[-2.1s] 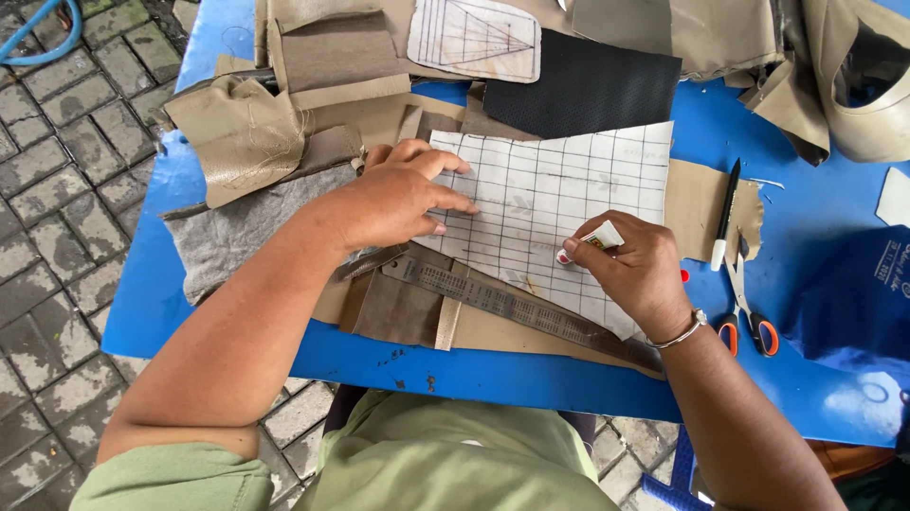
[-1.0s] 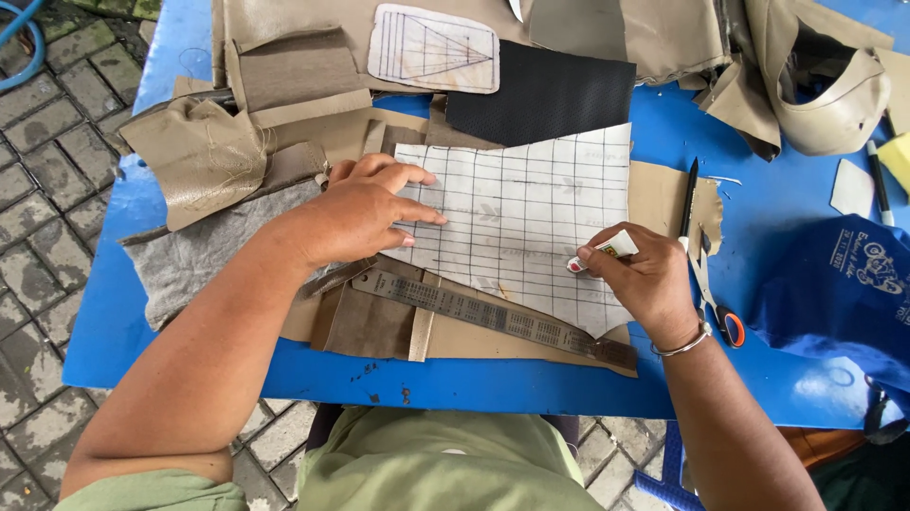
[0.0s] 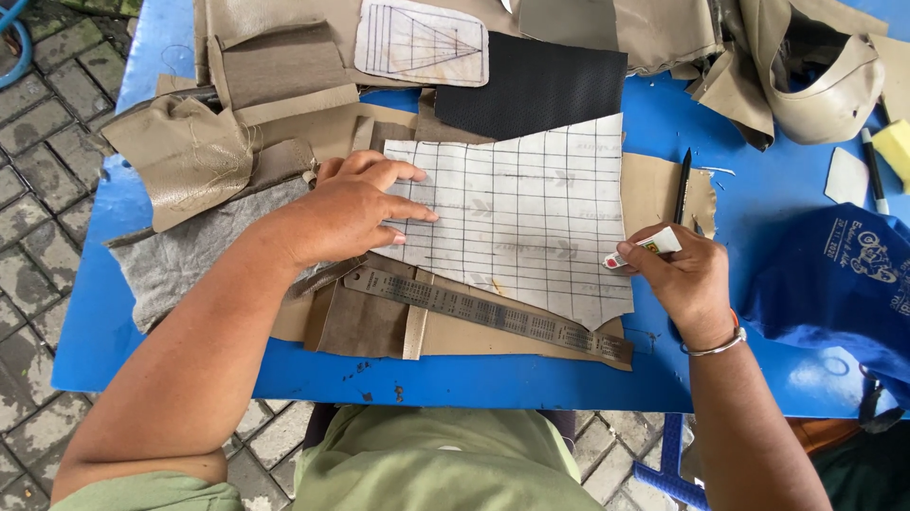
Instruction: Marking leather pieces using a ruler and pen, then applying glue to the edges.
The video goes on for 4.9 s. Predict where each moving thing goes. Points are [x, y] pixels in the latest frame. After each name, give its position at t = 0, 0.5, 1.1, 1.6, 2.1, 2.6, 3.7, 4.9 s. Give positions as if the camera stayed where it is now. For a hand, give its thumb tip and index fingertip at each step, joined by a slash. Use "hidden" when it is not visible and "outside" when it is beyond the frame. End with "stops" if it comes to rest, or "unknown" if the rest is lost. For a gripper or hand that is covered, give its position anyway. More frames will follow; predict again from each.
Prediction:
small white glue tube with red nozzle: [644, 248] [650, 239] [441, 236] [491, 240] [538, 245] [576, 250] [635, 257] [457, 246]
right hand: [625, 248]/[626, 248] [623, 233]/[626, 239] [417, 244]/[421, 241] [465, 246]/[471, 249] [515, 250]/[521, 251] [549, 254]/[553, 253] [616, 258]/[619, 257] [430, 253]/[436, 247]

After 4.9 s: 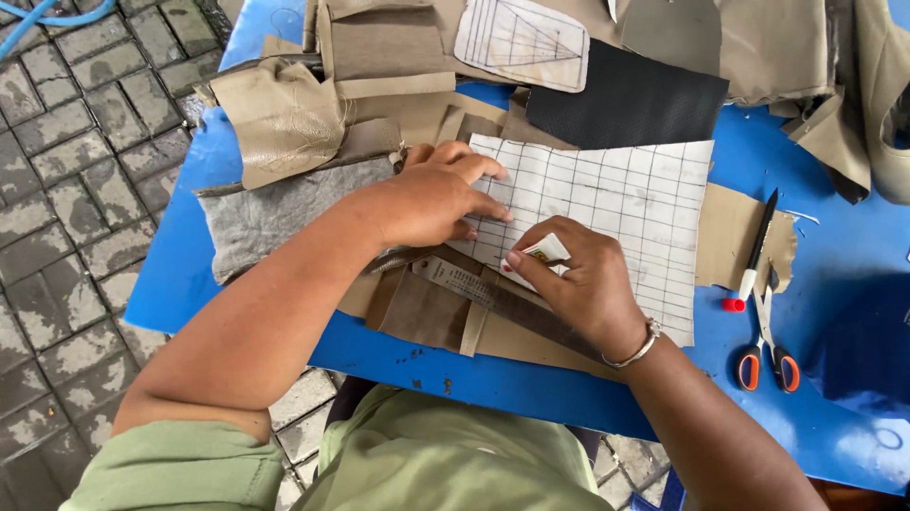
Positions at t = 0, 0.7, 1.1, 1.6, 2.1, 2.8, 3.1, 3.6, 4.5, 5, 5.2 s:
small white glue tube with red nozzle: [540, 253] [589, 266] [629, 280] [677, 295] [733, 313] [579, 286] [616, 293] [669, 303] [717, 315] [736, 320] [744, 325]
right hand: [511, 255]/[517, 250] [562, 268]/[568, 270] [599, 278]/[604, 280] [655, 292]/[659, 292] [706, 304]/[713, 306] [553, 283]/[559, 282] [587, 290]/[592, 290] [642, 300]/[646, 298] [685, 309]/[690, 308] [700, 313]/[705, 313] [718, 317]/[721, 315]

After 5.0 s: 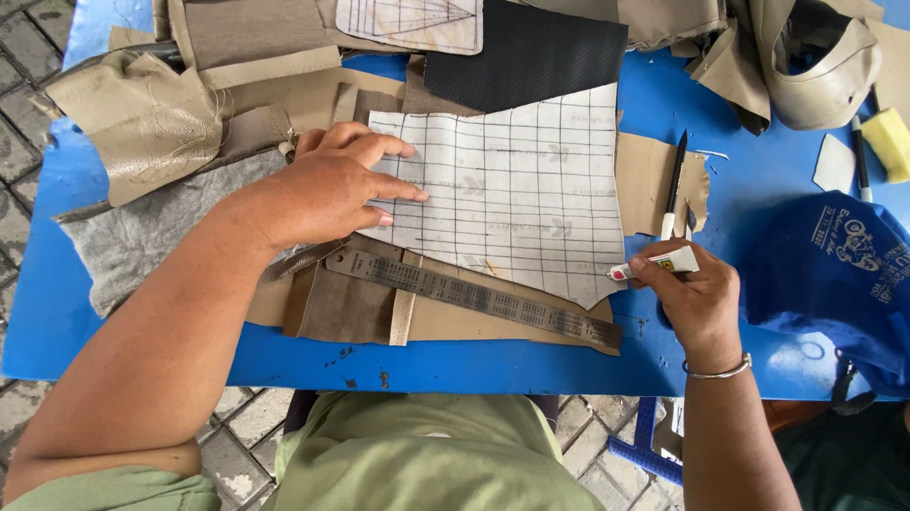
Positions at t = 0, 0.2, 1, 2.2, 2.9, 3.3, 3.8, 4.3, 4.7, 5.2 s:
small white glue tube with red nozzle: [661, 264] [669, 267] [405, 191] [450, 203] [506, 210] [535, 213] [570, 217] [600, 218] [627, 220] [649, 223]
left hand: [385, 220]/[415, 200] [382, 227]/[419, 203] [361, 205]/[383, 177] [352, 213]/[397, 200] [352, 211]/[396, 210] [365, 215]/[396, 212] stops
right hand: [629, 262]/[632, 262] [644, 264]/[648, 261] [374, 203]/[380, 196] [427, 213]/[433, 208] [479, 216]/[486, 215] [509, 218]/[513, 217] [546, 220]/[550, 216] [579, 222]/[581, 217] [604, 222]/[609, 220] [626, 226]/[630, 224]

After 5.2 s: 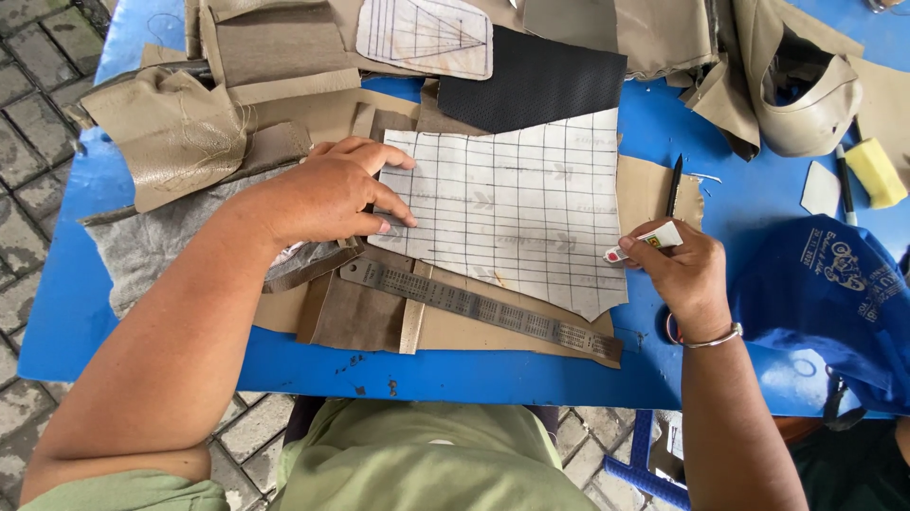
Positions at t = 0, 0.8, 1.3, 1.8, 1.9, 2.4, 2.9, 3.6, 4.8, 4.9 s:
small white glue tube with red nozzle: [648, 241] [438, 203] [404, 202] [452, 207] [466, 207] [519, 214] [531, 216] [606, 218] [591, 183] [581, 177]
left hand: [385, 229]/[407, 226] [386, 250]/[406, 186] [378, 239]/[405, 191] [397, 197]/[417, 190] [394, 194]/[406, 199] [428, 215]/[441, 194] [453, 271]/[455, 241] [455, 270]/[452, 256] [474, 256]/[469, 183] [474, 254]/[460, 175]
right hand: [626, 243]/[630, 241] [408, 218]/[409, 201] [384, 206]/[386, 202] [430, 214]/[432, 211] [445, 217]/[447, 212] [496, 221]/[500, 216] [510, 222]/[518, 218] [590, 221]/[595, 218] [572, 189]/[575, 183] [558, 187]/[563, 181]

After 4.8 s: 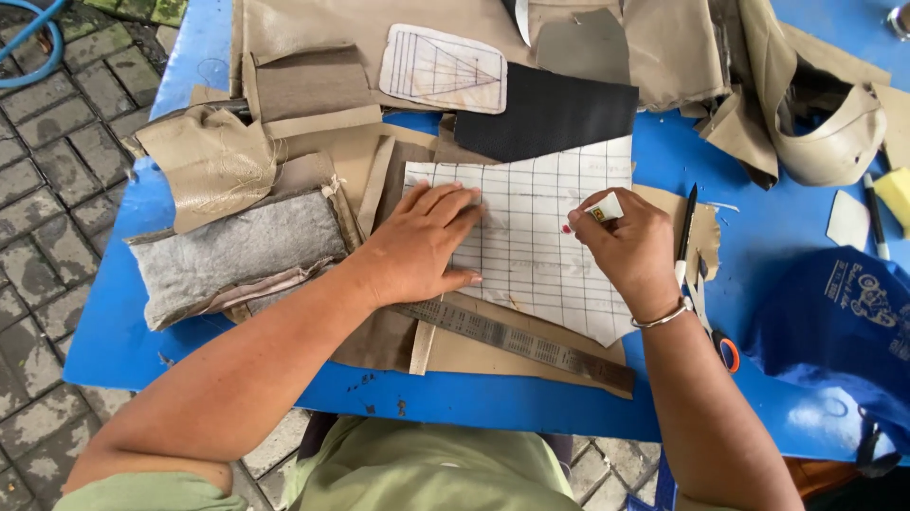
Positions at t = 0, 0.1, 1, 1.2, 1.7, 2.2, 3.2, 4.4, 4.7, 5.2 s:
small white glue tube with red nozzle: [597, 213] [587, 208] [481, 215] [505, 218] [530, 221] [560, 224] [588, 225] [563, 213] [442, 201] [443, 196]
left hand: [483, 282]/[479, 212] [483, 279]/[471, 204] [430, 242]/[431, 226] [427, 238]/[434, 226] [428, 240]/[435, 227] [426, 239]/[434, 227] [425, 239]/[433, 228] [420, 245]/[442, 198] [414, 255]/[430, 171] [414, 244]/[410, 207]
right hand: [579, 219]/[582, 213] [565, 216]/[569, 211] [467, 219]/[467, 211] [491, 222]/[492, 215] [514, 228]/[516, 222] [544, 230]/[545, 225] [576, 235]/[574, 231] [536, 219]/[533, 203] [423, 209]/[425, 196] [430, 203]/[432, 196]

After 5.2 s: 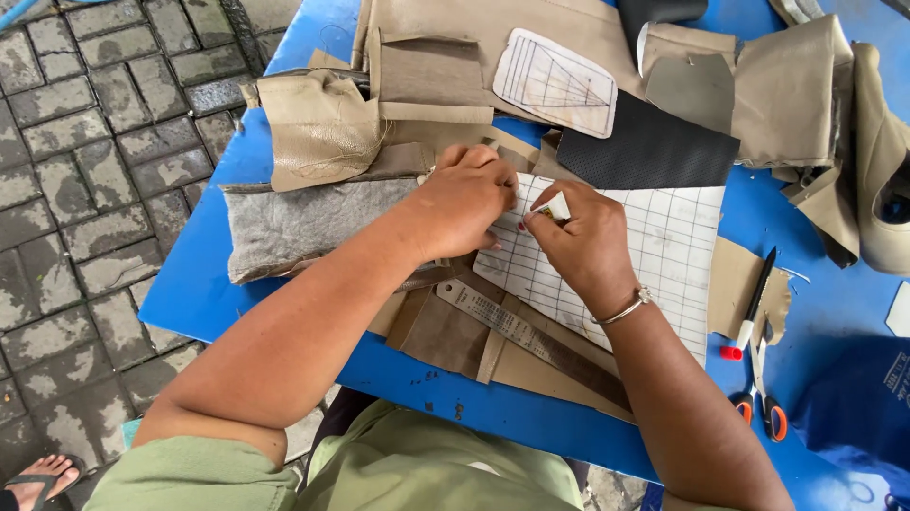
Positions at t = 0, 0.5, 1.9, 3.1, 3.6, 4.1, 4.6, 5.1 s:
small white glue tube with red nozzle: [549, 212] [563, 221] [678, 256] [756, 287] [601, 216] [566, 197] [611, 211] [627, 223]
left hand: [494, 250]/[499, 213] [498, 247]/[506, 212] [493, 243]/[505, 216] [495, 245]/[503, 214] [497, 250]/[529, 172] [498, 246]/[524, 161] [498, 250]/[508, 209] [496, 247]/[506, 206]
right hand: [533, 216]/[537, 209] [548, 225]/[549, 220] [661, 260]/[658, 256] [740, 287]/[740, 285] [574, 224]/[575, 212] [554, 204]/[552, 199] [598, 220]/[596, 217] [611, 231]/[612, 226]

